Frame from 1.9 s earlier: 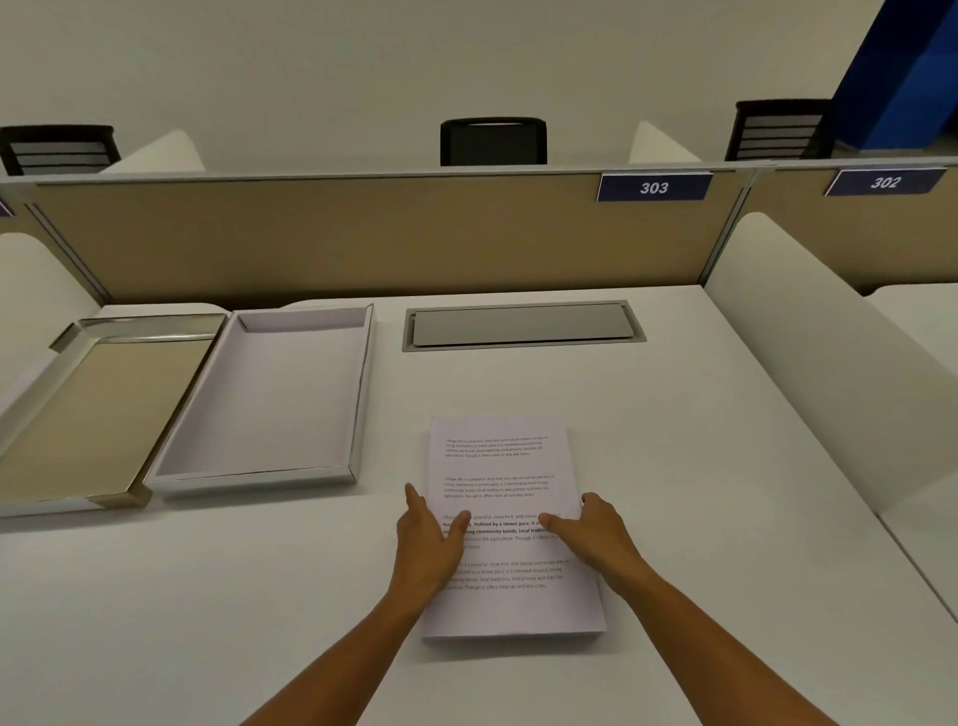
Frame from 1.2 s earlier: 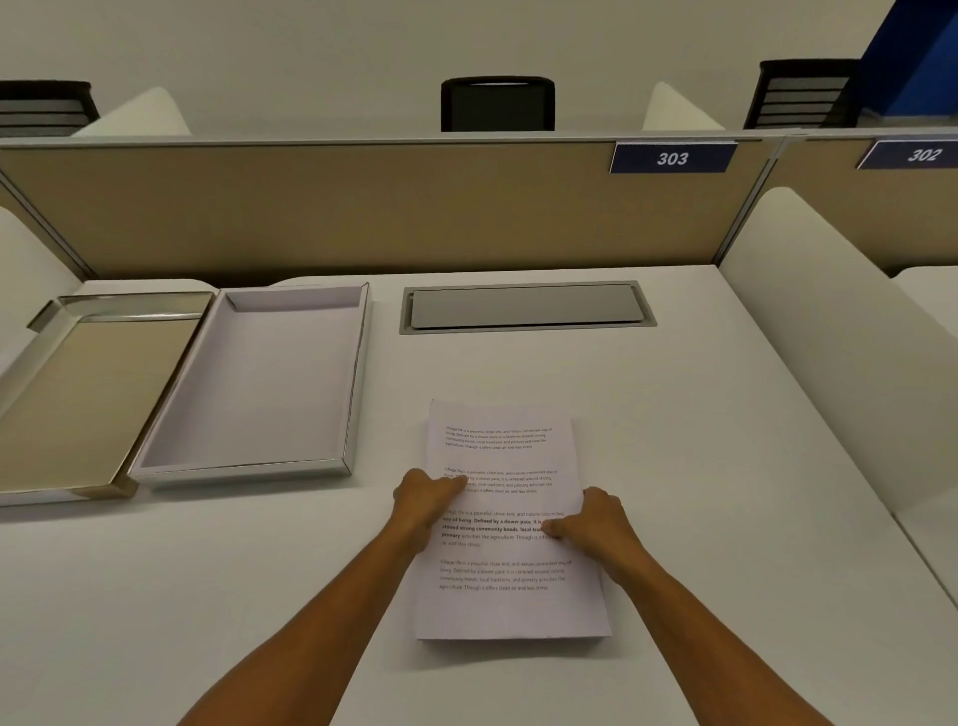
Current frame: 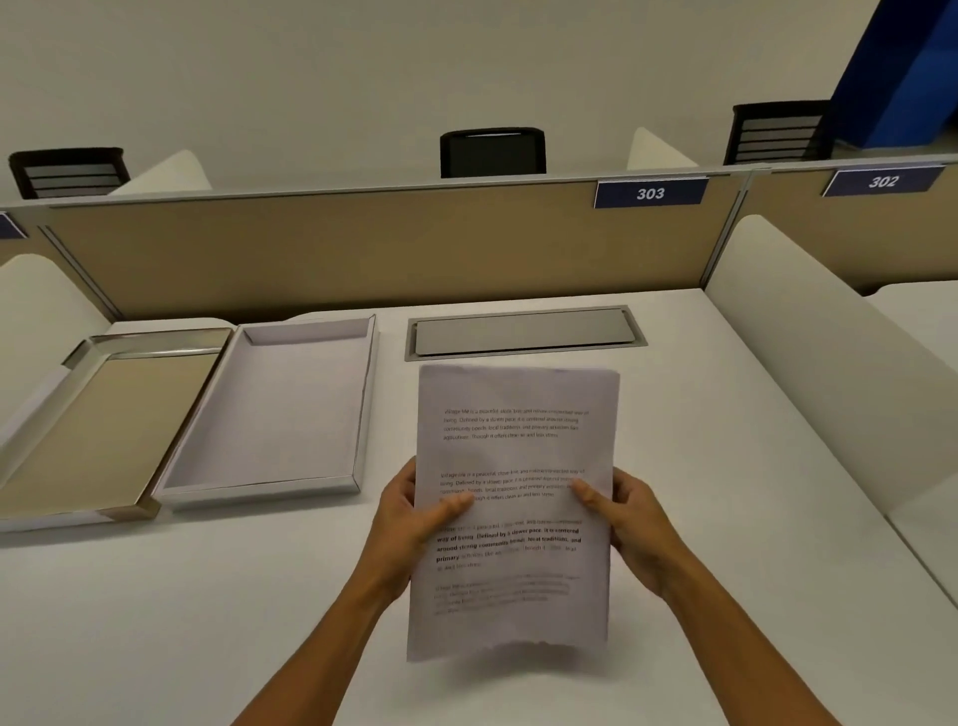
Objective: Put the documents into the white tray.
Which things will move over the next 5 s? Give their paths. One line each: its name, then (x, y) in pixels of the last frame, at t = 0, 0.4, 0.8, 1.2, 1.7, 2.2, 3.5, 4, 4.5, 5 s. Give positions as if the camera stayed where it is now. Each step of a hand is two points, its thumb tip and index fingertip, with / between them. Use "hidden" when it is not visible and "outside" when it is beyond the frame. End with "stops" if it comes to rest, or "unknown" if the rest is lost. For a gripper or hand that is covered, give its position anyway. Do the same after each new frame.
stack of printed documents: (513, 509) (506, 487) (503, 493) (508, 490) (513, 501) (505, 478) (446, 516) (354, 460) (289, 399) (295, 396)
left hand: (469, 498)/(455, 462) (454, 502)/(430, 463) (444, 504)/(426, 468) (447, 515)/(432, 482) (453, 533)/(439, 497) (442, 512)/(426, 478) (375, 507)/(366, 492) (284, 435)/(285, 437) (226, 376)/(230, 381) (238, 378)/(242, 385)
right hand: (572, 483)/(568, 467) (558, 505)/(564, 469) (562, 515)/(573, 471) (567, 510)/(572, 472) (571, 522)/(584, 477) (565, 503)/(571, 456) (502, 486)/(503, 487) (408, 415)/(414, 426) (338, 362)/(347, 375) (332, 365)/(345, 371)

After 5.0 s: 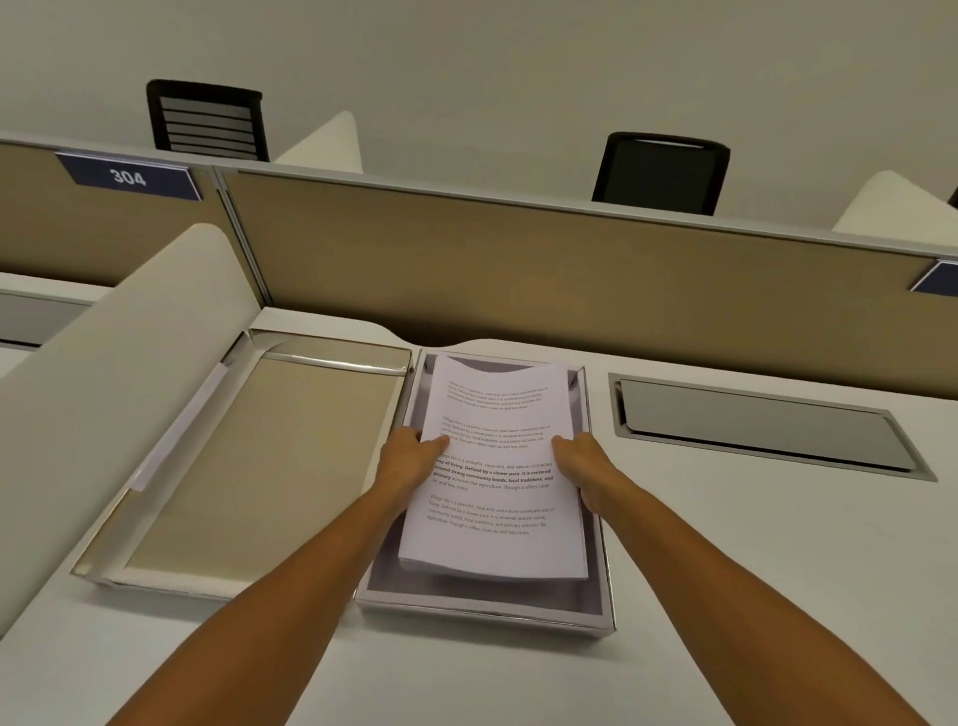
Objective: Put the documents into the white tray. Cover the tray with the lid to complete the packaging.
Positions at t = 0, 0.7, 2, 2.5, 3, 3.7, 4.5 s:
stack of printed documents: (497, 466) (490, 476) (497, 479) (497, 481) (497, 481) stops
left hand: (445, 437)/(441, 441) (444, 443)/(429, 453) (456, 570)/(428, 463) (449, 576)/(444, 471) (448, 574)/(440, 477) (357, 521)/(309, 479) (247, 586)/(185, 580)
right hand: (556, 440)/(557, 443) (549, 463)/(550, 458) (505, 390)/(514, 370) (476, 399)/(492, 378) (469, 397)/(487, 371) (482, 391)/(487, 360) (469, 445)/(471, 411)

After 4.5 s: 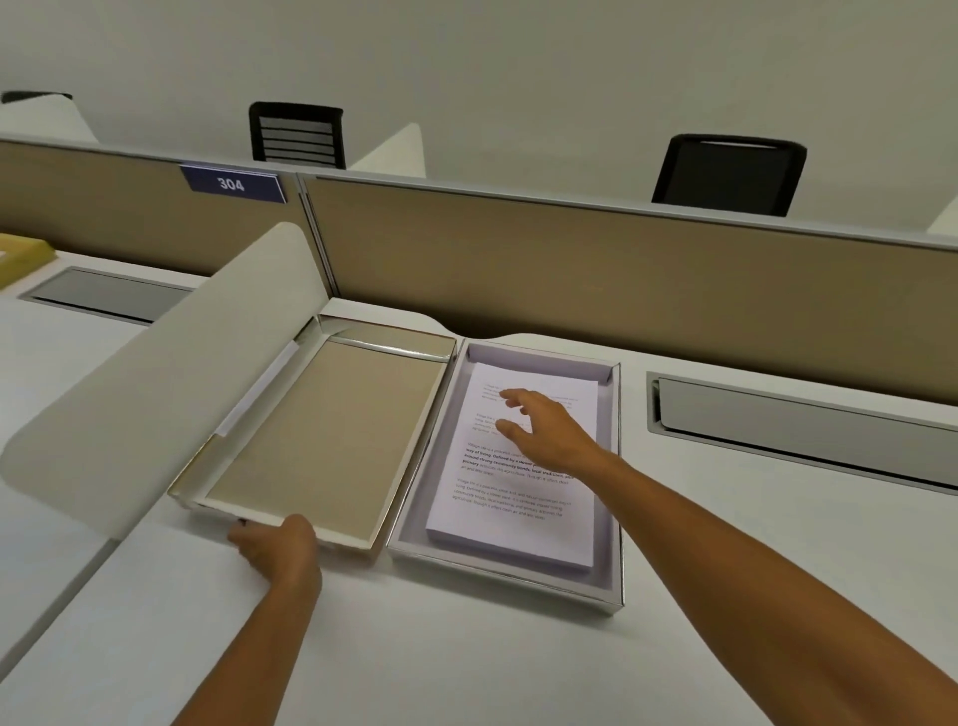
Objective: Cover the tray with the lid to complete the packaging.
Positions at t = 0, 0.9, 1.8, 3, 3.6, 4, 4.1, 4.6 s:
gold-edged box lid: (329, 431) (437, 372) (501, 434) (515, 471) stops
left hand: (301, 527)/(253, 515) (407, 510)/(357, 458) (425, 470)/(399, 460) (491, 439)/(471, 398) (516, 458)/(501, 405) (516, 461)/(500, 410) stops
right hand: (497, 422)/(501, 393) (486, 348)/(462, 360) (584, 416)/(592, 431) (559, 449)/(594, 408) (531, 458)/(565, 411) stops

